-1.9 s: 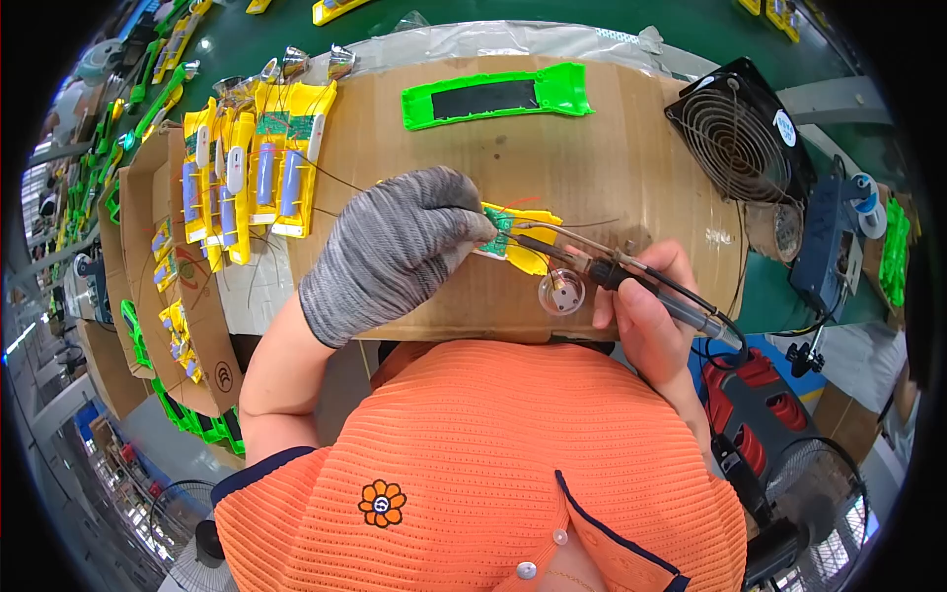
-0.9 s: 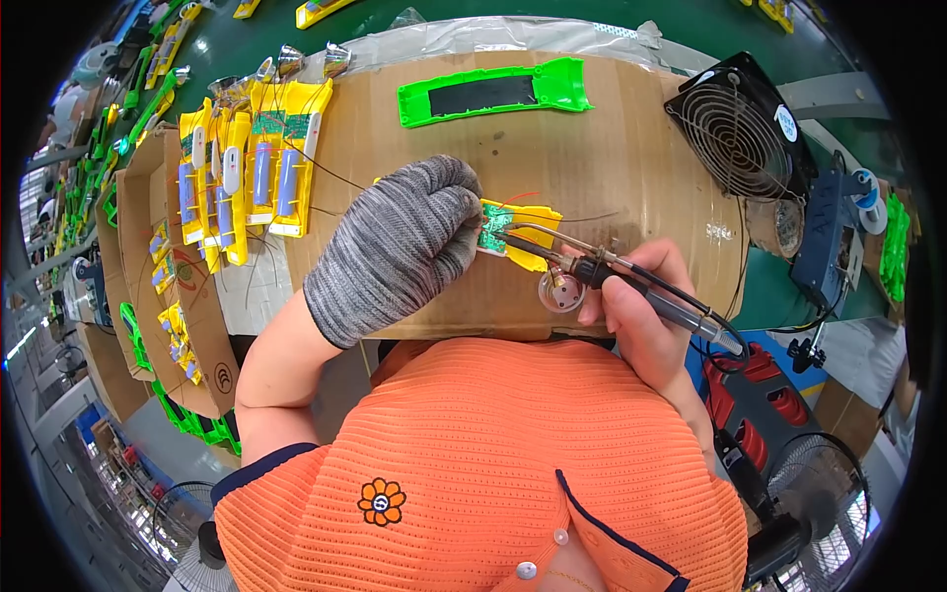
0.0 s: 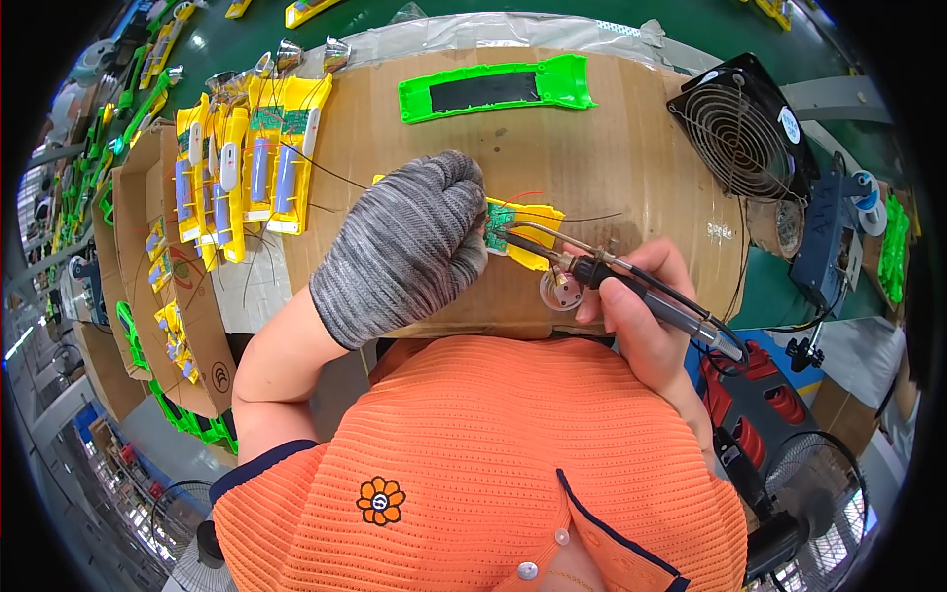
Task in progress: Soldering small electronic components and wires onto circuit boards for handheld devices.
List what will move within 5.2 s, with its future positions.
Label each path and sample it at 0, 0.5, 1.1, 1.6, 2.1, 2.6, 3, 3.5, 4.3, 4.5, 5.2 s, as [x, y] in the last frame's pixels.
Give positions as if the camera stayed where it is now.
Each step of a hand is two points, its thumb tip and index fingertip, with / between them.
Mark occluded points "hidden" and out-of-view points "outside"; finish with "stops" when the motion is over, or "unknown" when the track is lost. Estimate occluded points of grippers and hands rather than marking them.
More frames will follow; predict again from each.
soldering iron: [592, 271] [589, 271] [622, 268] [649, 266] [716, 252] [727, 226] [652, 192] [645, 228] [643, 222] [659, 224] [683, 232]
yellow flashlight housing with circuit board and wires: [491, 226] [492, 227] [492, 227] [492, 228] [472, 229] stops
green cover with solar panel: [494, 89] [494, 89] [494, 89] [494, 89] [498, 87] [557, 143] [564, 155] [590, 199] [589, 202] [590, 202] [599, 202]
left hand: [467, 230]/[475, 208] [469, 230]/[475, 208] [468, 230]/[474, 210] [468, 228]/[473, 208] [447, 125]/[461, 104] [564, 239]/[600, 224] [483, 138]/[487, 129] [523, 172]/[535, 163] [525, 174]/[535, 163] [525, 173]/[535, 163] [518, 169]/[535, 158]

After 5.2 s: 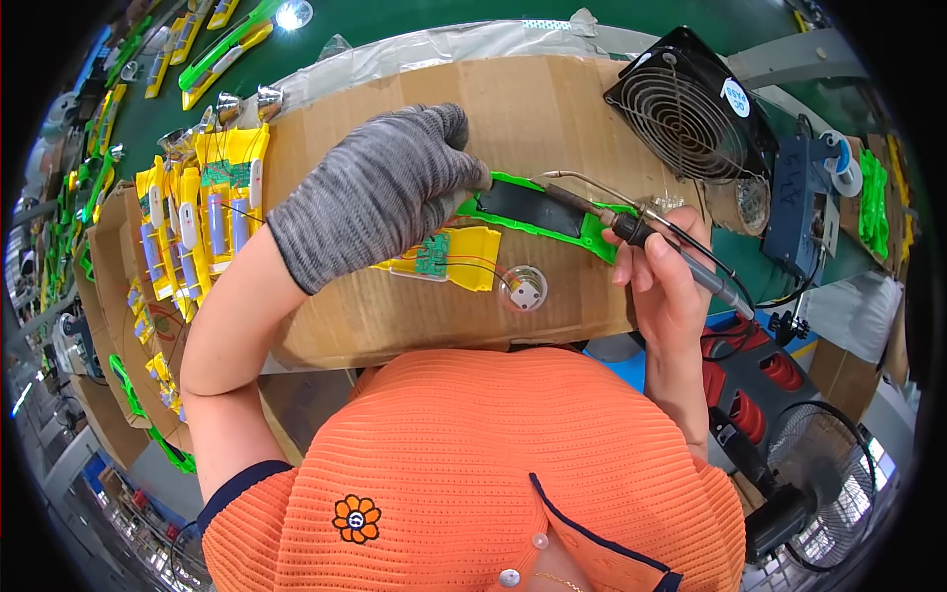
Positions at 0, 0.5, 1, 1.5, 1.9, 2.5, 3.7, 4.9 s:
soldering iron: [632, 229] [626, 224] [664, 253] [631, 253] [623, 252] [650, 239] [606, 279] [557, 295]
yellow flashlight housing with circuit board and wires: [417, 256] [417, 256] [417, 256] [417, 256] [417, 256] [417, 256] [417, 256] [448, 249]
green cover with solar panel: [539, 212] [527, 203] [520, 195] [523, 201] [522, 202] [524, 203] [446, 190] [446, 190]
left hand: [453, 191]/[468, 177] [441, 235]/[455, 215] [512, 216]/[517, 201] [510, 213]/[506, 200] [509, 212]/[504, 201] [512, 215]/[504, 206] [355, 255]/[359, 219] [421, 272]/[425, 256]
right hand: [655, 237]/[657, 229] [652, 228]/[649, 224] [685, 267]/[689, 254] [646, 263]/[660, 255] [636, 265]/[653, 257] [665, 257]/[671, 253] [626, 294]/[635, 278] [568, 304]/[588, 287]

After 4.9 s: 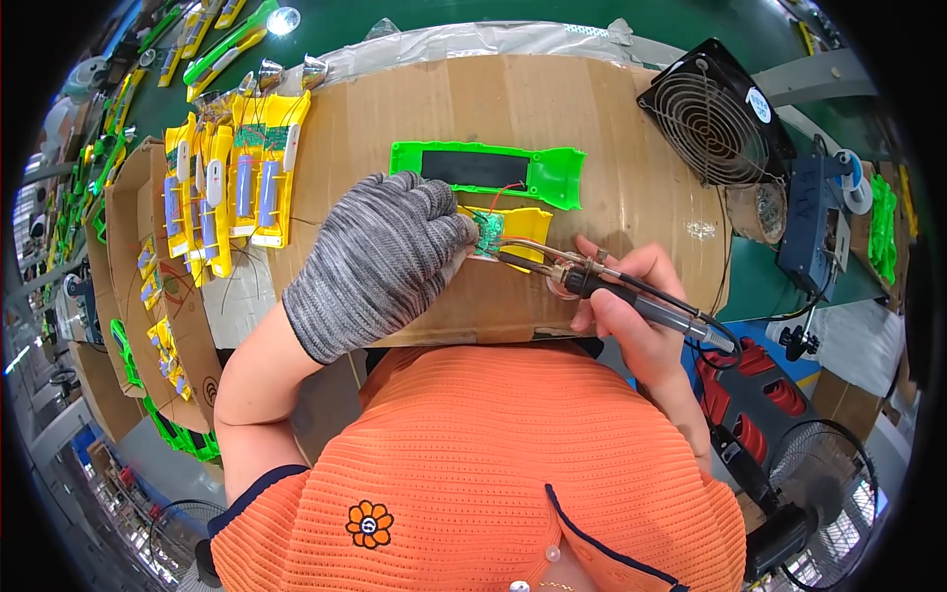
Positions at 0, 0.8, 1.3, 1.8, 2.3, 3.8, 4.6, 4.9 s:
soldering iron: [586, 283] [679, 247] [707, 232] [701, 218] [717, 215] [714, 210] [715, 217] [711, 232]
yellow flashlight housing with circuit board and wires: [479, 232] [479, 233] [493, 245] outside [281, 8] stops
green cover with solar panel: [487, 170] [487, 170] [507, 207] outside outside stops
bunch of green solar covers: hidden hidden hidden hidden hidden [131, 285] [103, 295] [62, 237]
left hand: [452, 250]/[459, 233] [453, 250]/[460, 229] [441, 233]/[474, 172] outside [94, 257]/[93, 235] [141, 304]/[114, 280] [121, 305]/[98, 301] [94, 269]/[60, 246]
right hand: [597, 292]/[617, 277] [689, 261]/[697, 250] [720, 243]/[720, 252] [716, 230]/[717, 241] [731, 222]/[728, 223] [724, 220]/[723, 242] [730, 232]/[730, 246] [721, 243]/[722, 255]

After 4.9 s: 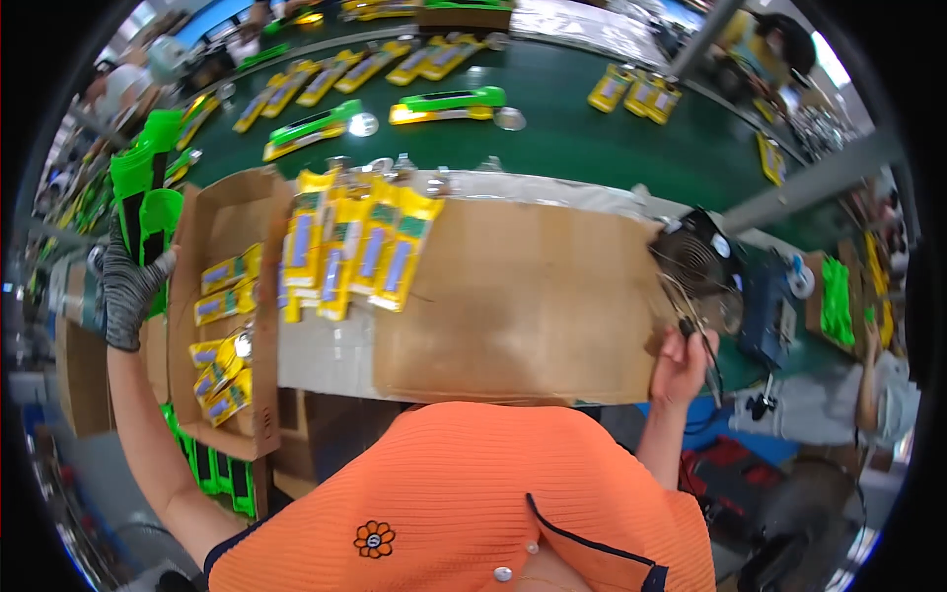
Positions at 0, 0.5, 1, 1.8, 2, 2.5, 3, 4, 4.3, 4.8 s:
bunch of green solar covers: [148, 200] [600, 266] [561, 282] stops
bunch of green solar covers: [165, 220] [165, 220] [165, 220] [181, 210] [184, 238] [154, 233] [155, 239] [622, 229] [561, 211] [561, 211]
shallow cardboard box: [178, 266] [178, 266] [178, 266] [178, 266] [178, 266] [178, 266] [178, 266] [178, 266] [178, 266] [155, 268]
left hand: [172, 254]/[142, 207] [545, 308]/[587, 230] [150, 244]/[144, 238] [192, 229]/[172, 192] [185, 240]/[174, 223] [160, 233]/[160, 227] [162, 248]/[153, 236] [598, 268]/[619, 194] [200, 183]/[196, 159] [174, 278]/[178, 279]

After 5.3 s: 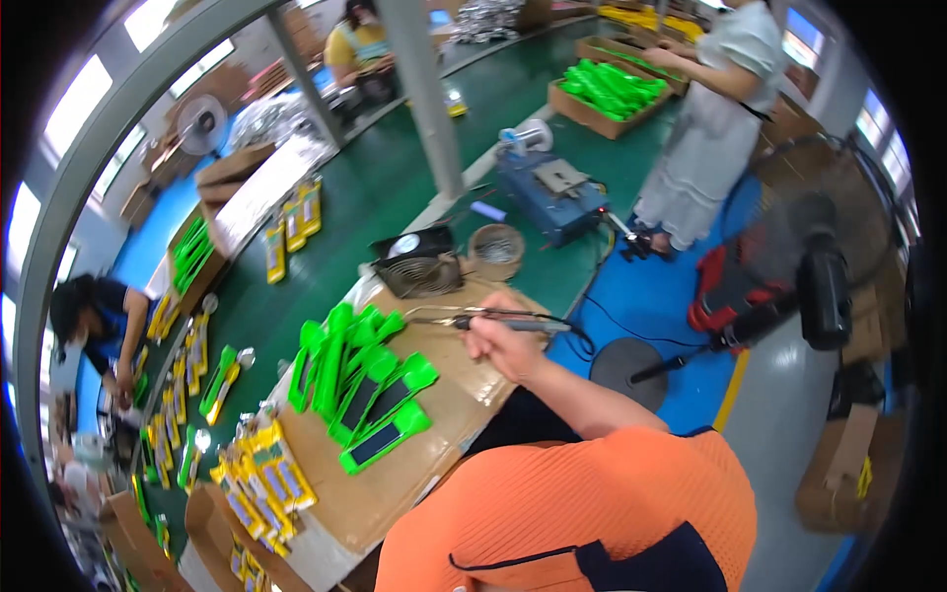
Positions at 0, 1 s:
shallow cardboard box: [133, 540] [637, 89]
left hand: outside/[169, 591] [619, 110]/[626, 107]
right hand: [477, 322]/[483, 317] [449, 333]/[458, 328]

